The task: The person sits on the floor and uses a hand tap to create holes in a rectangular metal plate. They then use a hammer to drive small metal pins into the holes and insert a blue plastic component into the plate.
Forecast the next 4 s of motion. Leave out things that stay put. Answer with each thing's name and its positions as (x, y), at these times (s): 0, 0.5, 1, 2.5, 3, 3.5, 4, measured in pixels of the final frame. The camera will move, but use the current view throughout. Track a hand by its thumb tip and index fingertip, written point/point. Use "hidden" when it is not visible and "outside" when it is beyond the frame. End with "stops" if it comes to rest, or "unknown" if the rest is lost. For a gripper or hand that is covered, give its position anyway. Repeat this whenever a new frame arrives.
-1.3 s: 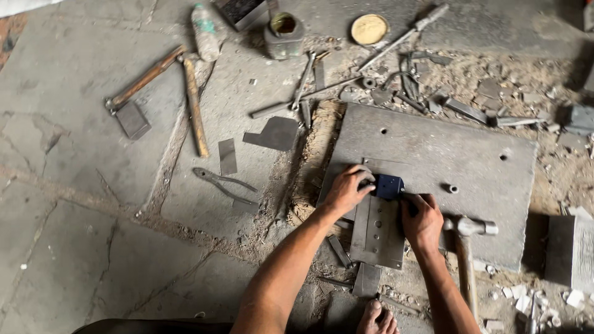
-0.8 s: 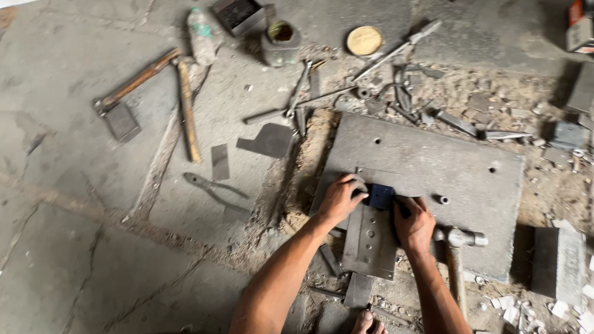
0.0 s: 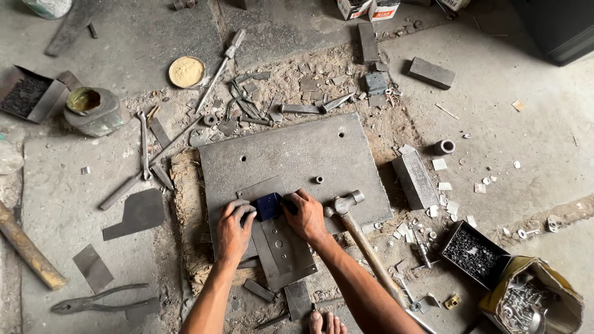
long metal screwdriver: (221, 71) (221, 71) (221, 71) hidden (239, 74) (328, 119) (340, 234)
left hand: (256, 210)/(253, 207) (256, 209)/(253, 205) (265, 208)/(261, 202) (241, 191)/(232, 161) (256, 200)/(254, 168) (250, 201)/(250, 169) (296, 203)/(303, 199)
right hand: (284, 205)/(284, 197) (283, 206)/(282, 197) (289, 200)/(293, 193) (306, 158)/(297, 145) (257, 52)/(233, 37) (377, 163)/(376, 160) (404, 270)/(403, 247)

